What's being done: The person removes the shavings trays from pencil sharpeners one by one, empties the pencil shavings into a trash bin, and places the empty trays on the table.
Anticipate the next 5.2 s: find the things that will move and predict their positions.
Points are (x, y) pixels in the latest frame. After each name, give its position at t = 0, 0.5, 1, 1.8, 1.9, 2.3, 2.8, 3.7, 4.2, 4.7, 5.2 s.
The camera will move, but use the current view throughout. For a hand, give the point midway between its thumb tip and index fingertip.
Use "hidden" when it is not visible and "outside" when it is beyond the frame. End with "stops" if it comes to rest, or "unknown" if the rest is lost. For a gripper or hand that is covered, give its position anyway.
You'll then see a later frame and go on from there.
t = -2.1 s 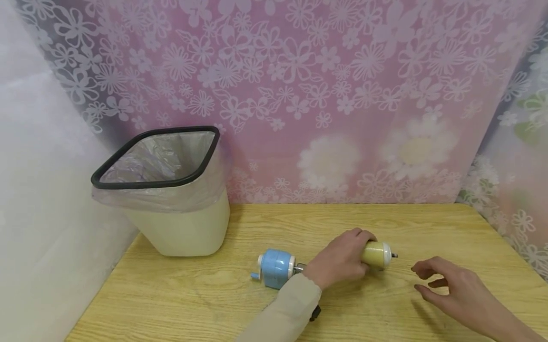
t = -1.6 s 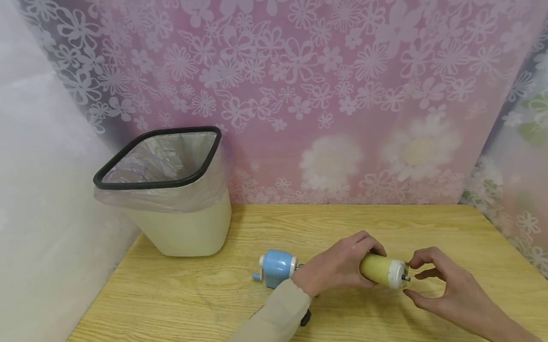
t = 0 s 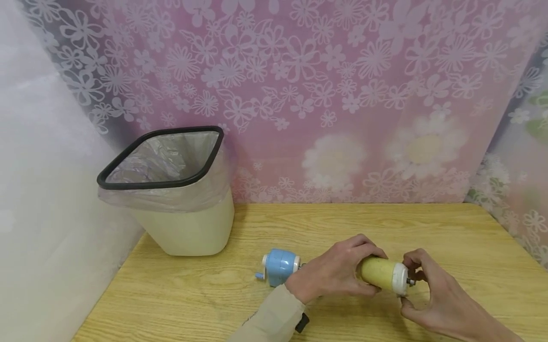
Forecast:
yellow pencil sharpener: (383, 274) (384, 277) (384, 277) (378, 276) (378, 275) (377, 272) (376, 273) (372, 273) (372, 272) (371, 266) (370, 264)
transparent yellow shavings tray: hidden hidden hidden (403, 288) (405, 287) (403, 277) (400, 280) (399, 281) (402, 283) (410, 280) (426, 276)
left hand: (386, 275) (387, 277) (386, 277) (383, 277) (381, 276) (378, 273) (382, 274) (378, 273) (378, 271) (376, 266) (372, 261)
right hand: (399, 279) (403, 281) (402, 285) (402, 286) (403, 284) (399, 276) (399, 278) (402, 279) (408, 282) (422, 283) (436, 278)

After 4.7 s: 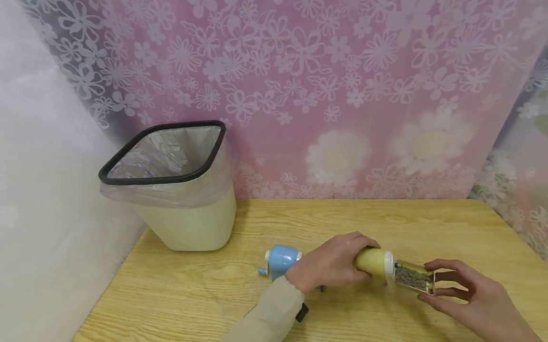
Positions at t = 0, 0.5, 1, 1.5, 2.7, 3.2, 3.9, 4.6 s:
yellow pencil sharpener: (374, 263) (374, 262) (366, 258) (357, 257) stops
transparent yellow shavings tray: (414, 277) (429, 273) (424, 270) (421, 267) (407, 266) (401, 261) (372, 228) (357, 220)
left hand: (379, 263) (376, 258) (370, 253) (358, 243) (209, 173) (192, 182) (193, 183) (185, 186)
right hand: (426, 280) (440, 275) (435, 272) (433, 270) (419, 267) (414, 262) (385, 234) (369, 223)

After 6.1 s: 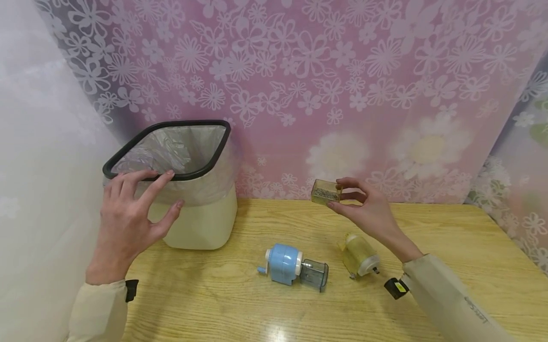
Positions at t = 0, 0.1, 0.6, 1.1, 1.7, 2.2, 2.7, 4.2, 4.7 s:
transparent yellow shavings tray: (325, 193) (322, 189) (306, 182) (292, 180) (277, 175) (267, 172) (257, 161) (229, 134) (219, 130)
right hand: (338, 194) (334, 191) (319, 184) (304, 181) (290, 176) (279, 172) (270, 162) (243, 135) (232, 129)

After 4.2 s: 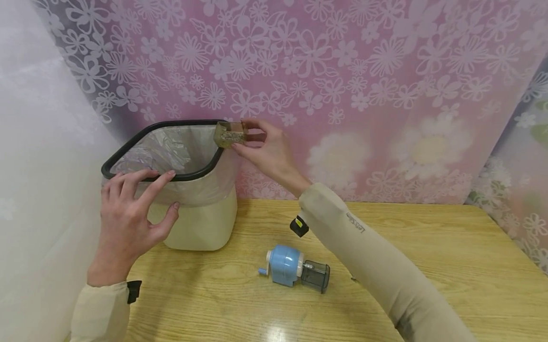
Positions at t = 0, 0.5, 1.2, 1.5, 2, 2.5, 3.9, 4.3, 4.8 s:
transparent yellow shavings tray: (230, 134) (220, 129) (203, 128) (201, 130) (191, 131) (185, 132) (195, 137) (204, 136) (218, 138)
right hand: (244, 135) (233, 129) (213, 124) (209, 126) (200, 131) (195, 137) (204, 138) (214, 138) (231, 140)

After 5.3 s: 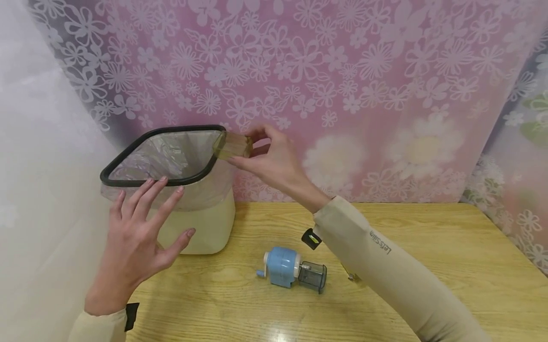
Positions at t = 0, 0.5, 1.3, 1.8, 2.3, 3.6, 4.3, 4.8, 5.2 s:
transparent yellow shavings tray: (232, 146) (256, 152) (294, 164) (308, 171) (319, 175) (344, 192) (355, 201) (362, 206) (363, 212)
left hand: (193, 209) (204, 219) (217, 231) (226, 237) (234, 242) (248, 253) (254, 260) (262, 264) (266, 271)
right hand: (244, 149) (270, 156) (309, 169) (323, 178) (333, 183) (357, 197) (367, 206) (374, 211) (377, 216)

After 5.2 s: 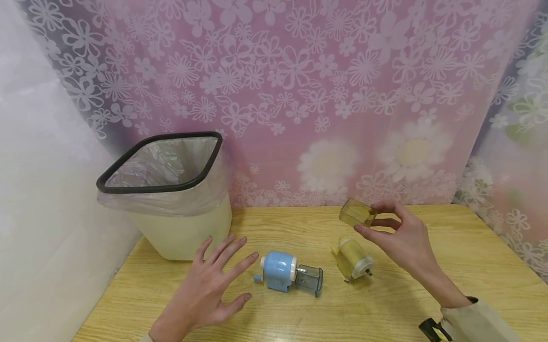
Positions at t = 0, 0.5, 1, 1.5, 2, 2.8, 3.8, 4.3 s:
transparent yellow shavings tray: (356, 214) (366, 219) (377, 227) (391, 238) (397, 253) (405, 275) (387, 294) (375, 295)
left hand: (261, 274) (265, 278) (271, 281) (276, 286) (280, 291) (288, 297) (287, 294) (282, 291)
right hand: (369, 218) (379, 222) (392, 232) (404, 244) (409, 258) (416, 277) (393, 298) (378, 303)

